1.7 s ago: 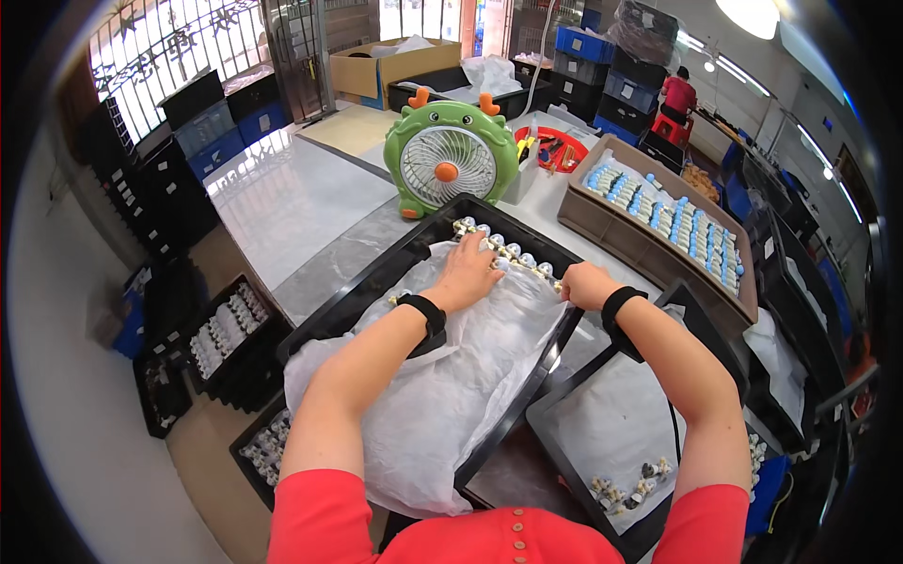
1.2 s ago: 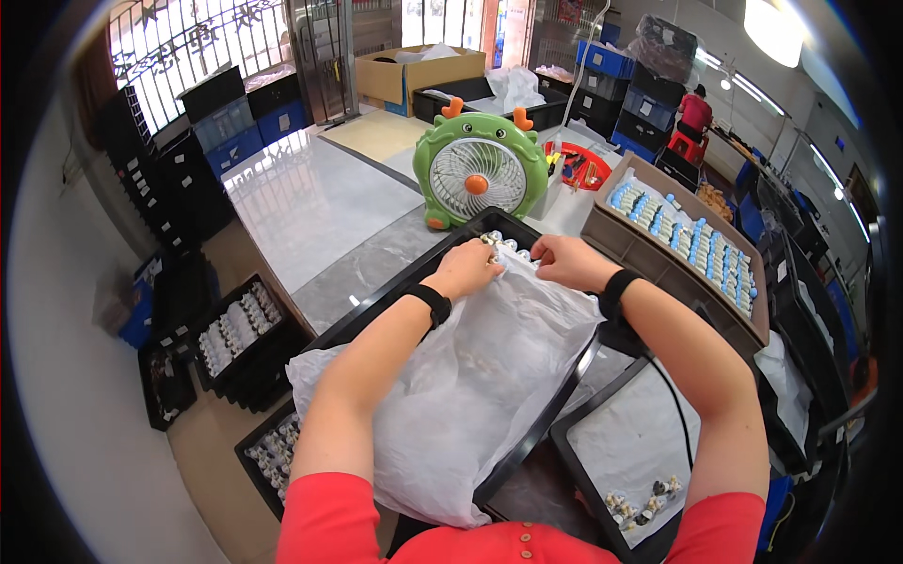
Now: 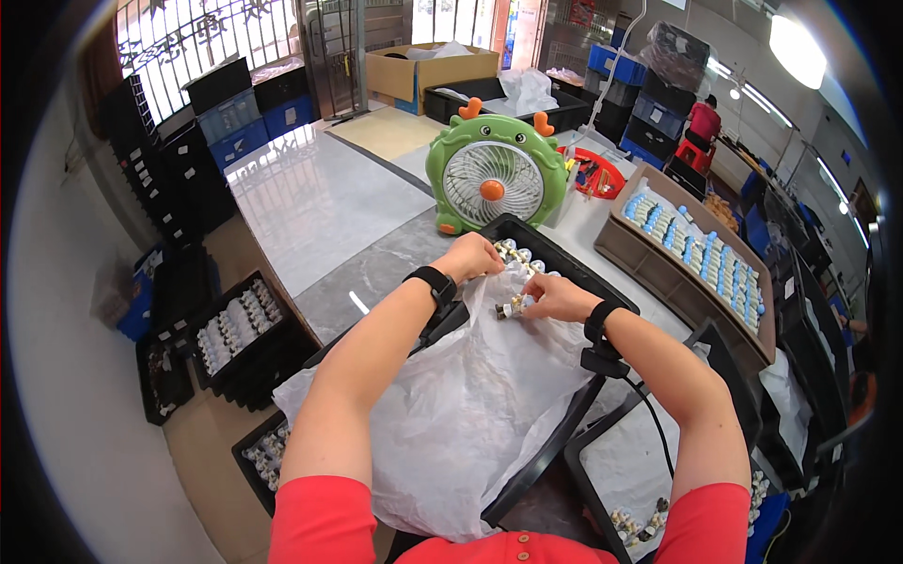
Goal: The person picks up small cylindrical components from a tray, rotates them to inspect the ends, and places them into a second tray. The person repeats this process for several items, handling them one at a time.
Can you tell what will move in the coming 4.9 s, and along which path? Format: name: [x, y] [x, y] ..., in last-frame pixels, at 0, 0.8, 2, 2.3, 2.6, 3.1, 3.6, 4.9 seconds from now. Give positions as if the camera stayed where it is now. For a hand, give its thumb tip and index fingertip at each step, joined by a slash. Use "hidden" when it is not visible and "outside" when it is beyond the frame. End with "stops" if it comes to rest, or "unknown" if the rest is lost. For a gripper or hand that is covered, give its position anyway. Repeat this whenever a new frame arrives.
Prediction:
white tissue liner sheet: [459, 402] [463, 400] [463, 400] [463, 400] [463, 400] [454, 397] [440, 397] [445, 397]
small white-haired figurine: [514, 305] [499, 279] [496, 271] [488, 264] [487, 265] stops
left hand: [500, 269]/[495, 267] [498, 253]/[508, 227] [495, 241]/[506, 240] [505, 240]/[518, 230] [505, 242]/[520, 231] [487, 251]/[491, 240] [459, 330]/[468, 320] [546, 352]/[554, 315]
right hand: [525, 313]/[528, 296] [509, 290]/[502, 270] [512, 275]/[506, 256] [500, 271]/[498, 259] [495, 267]/[496, 260] [496, 272]/[505, 268] [519, 280]/[512, 273] [598, 325]/[598, 312]

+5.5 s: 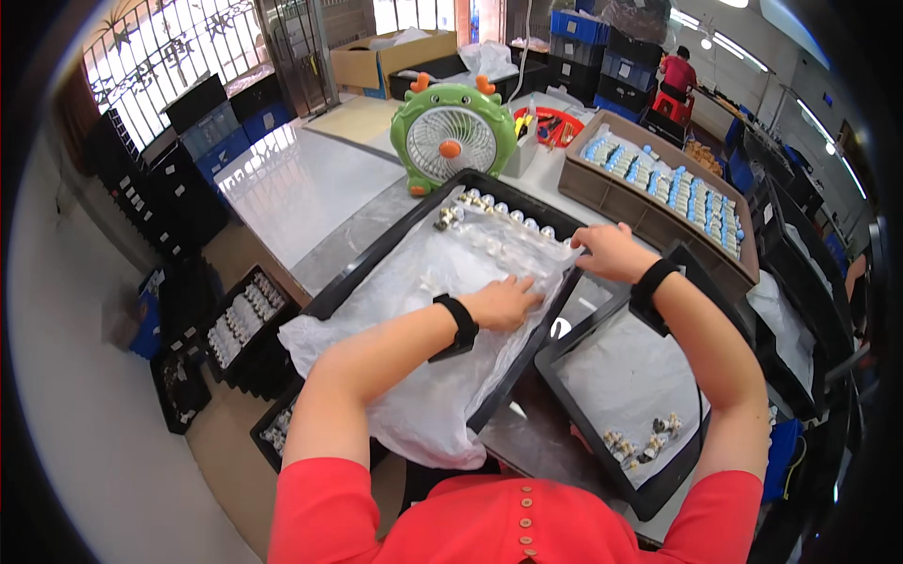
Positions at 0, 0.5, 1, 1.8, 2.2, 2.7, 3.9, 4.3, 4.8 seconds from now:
black plastic tray with liner: [635, 384] [645, 376] [653, 376] [663, 373] stops
small white-haired figurine: [666, 424] [666, 424] [666, 424] [690, 403] [684, 402] hidden [622, 361] stops
left hand: [519, 315]/[541, 296] [445, 459]/[477, 410] [423, 446]/[430, 440] unknown
right hand: [585, 265]/[579, 253] [612, 477]/[605, 429] [619, 480]/[608, 441] [684, 420]/[689, 395] [679, 416]/[686, 395] [677, 413]/[690, 385] [614, 388]/[643, 329] stops

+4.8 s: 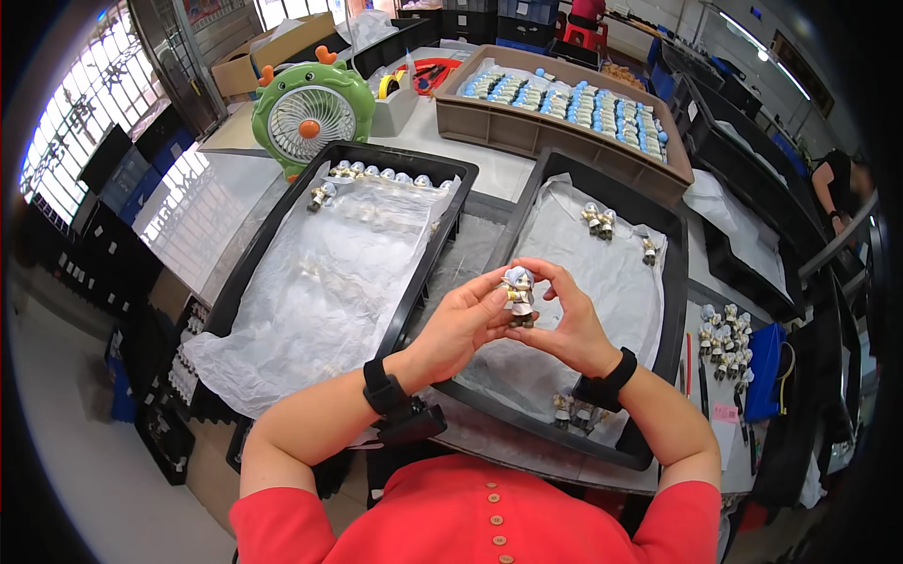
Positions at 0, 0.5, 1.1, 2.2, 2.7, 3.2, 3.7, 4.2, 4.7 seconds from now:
small white-haired figurine: [519, 296] [519, 295] [518, 298] [513, 303] [513, 302] [513, 300] [504, 300] [347, 162] [344, 190]
left hand: [502, 288]/[520, 269] [500, 287]/[522, 271] [501, 290]/[522, 277] [494, 275]/[533, 281] [495, 278]/[532, 278] [500, 276]/[534, 272] [508, 289]/[517, 260] [350, 172]/[357, 160] [344, 197]/[334, 186]
right hand: [514, 334]/[523, 262] [512, 335]/[523, 260] [519, 332]/[525, 259] [512, 343]/[537, 247] [514, 342]/[537, 246] [517, 338]/[536, 247] [515, 339]/[535, 250] [526, 321]/[545, 244] [538, 307]/[551, 243]

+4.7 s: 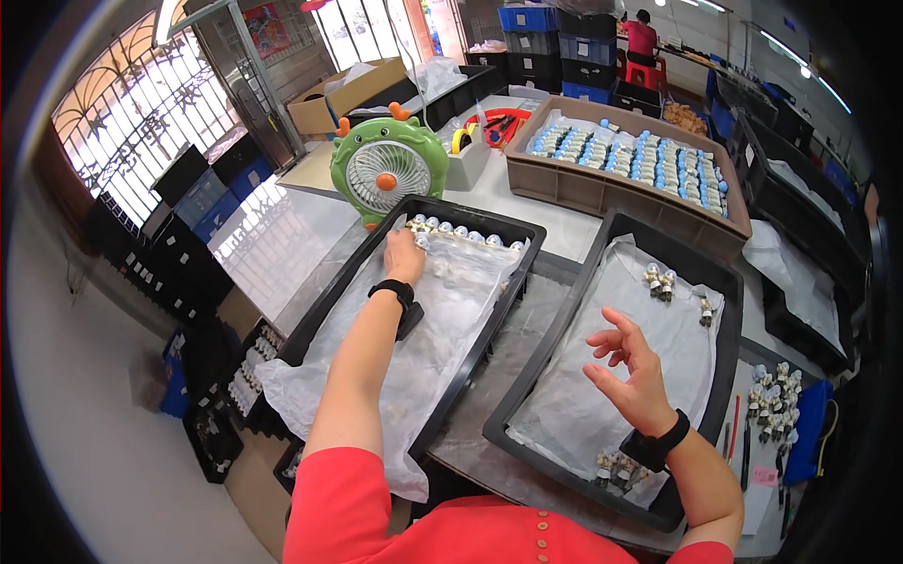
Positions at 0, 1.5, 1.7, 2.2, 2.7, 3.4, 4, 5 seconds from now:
small white-haired figurine: [666, 285] [666, 285] hidden hidden hidden [560, 360] [566, 367] [576, 370]
left hand: [418, 248]/[410, 237] [411, 254]/[408, 248] [404, 252]/[404, 246] [601, 387]/[614, 376] [587, 367]/[594, 358] [577, 340]/[587, 329] [572, 365]/[586, 326] [574, 366]/[591, 338]
right hand: [590, 371]/[608, 310] [665, 300]/[674, 269] [651, 287]/[660, 260] [653, 293]/[660, 268] [657, 286]/[668, 256] [574, 378]/[580, 313] [577, 387]/[592, 312] [580, 398]/[601, 323]

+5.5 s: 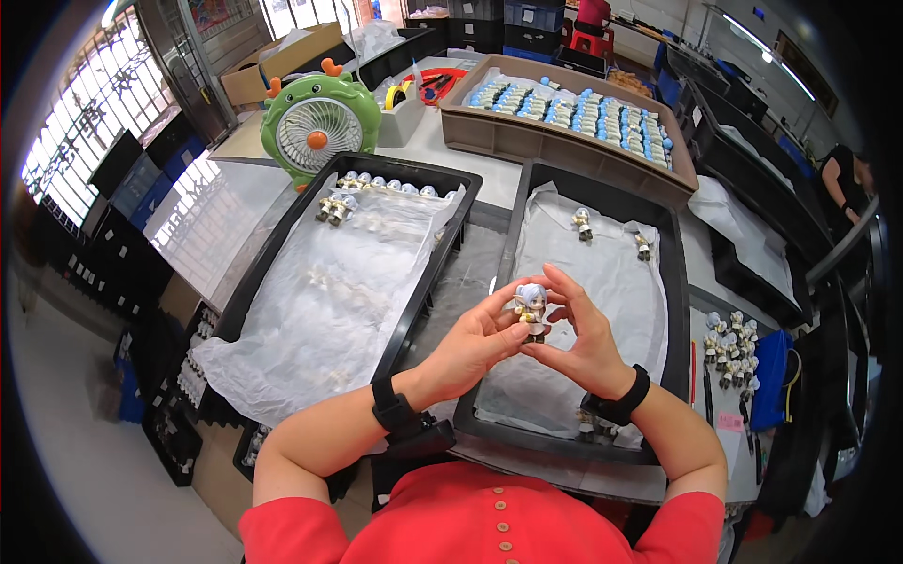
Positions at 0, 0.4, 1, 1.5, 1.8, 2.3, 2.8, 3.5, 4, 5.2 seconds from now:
left hand: [528, 322]/[538, 282] [522, 314]/[538, 283] [518, 309]/[538, 282] [512, 312]/[526, 281] [511, 310]/[530, 294] [510, 301]/[541, 300] [513, 305]/[536, 288] [509, 295]/[539, 288] [505, 297]/[533, 284] [529, 339]/[536, 277]
right hand: [530, 349]/[548, 265] [528, 352]/[548, 266] [531, 349]/[549, 263] [533, 351]/[553, 262] [531, 354]/[550, 274] [518, 368]/[553, 270] [520, 365]/[552, 263] [521, 359]/[552, 263] [521, 357]/[547, 271] [541, 333]/[548, 302]

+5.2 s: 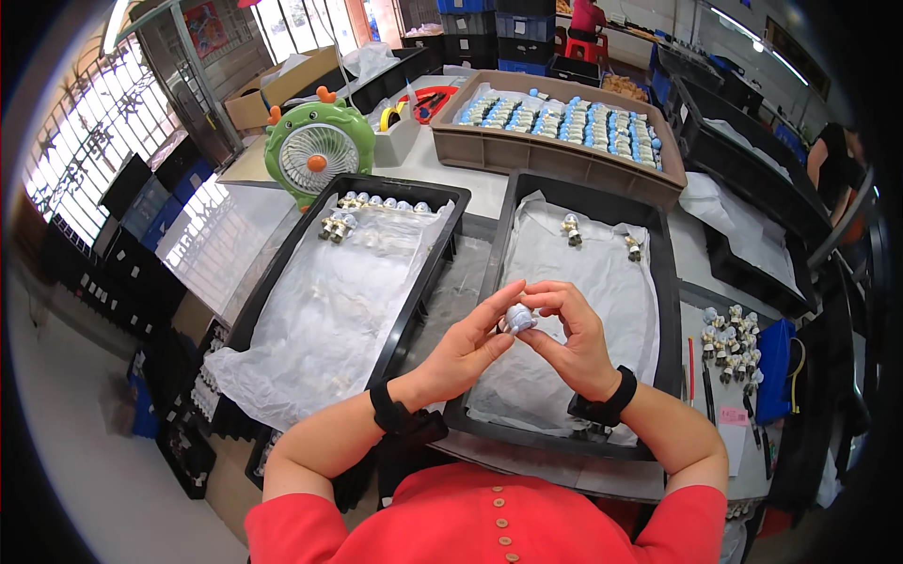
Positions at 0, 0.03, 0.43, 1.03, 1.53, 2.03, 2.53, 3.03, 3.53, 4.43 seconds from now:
small white-haired figurine: [518, 319] [518, 318] [515, 335] [352, 218] [357, 223] stops
small white-haired figurine: [571, 228] [571, 228] [571, 228] [571, 228] [571, 228] [560, 230] [542, 242] [551, 276] [540, 284] [540, 296]
left hand: [512, 339]/[517, 280] [512, 340]/[517, 280] [530, 348]/[532, 303] [364, 229]/[354, 207] [360, 235]/[355, 222] [364, 233]/[359, 215] [511, 268]/[514, 224] [549, 292]/[541, 250] [524, 276]/[542, 264] [520, 277]/[549, 268]
right hand: [524, 333]/[527, 303] [525, 334]/[528, 303] [529, 337]/[536, 311] [539, 313]/[542, 301] [531, 316]/[529, 313] [563, 240]/[574, 234] [542, 262]/[547, 259] [547, 301]/[555, 291] [537, 332]/[534, 315] [544, 338]/[554, 267]

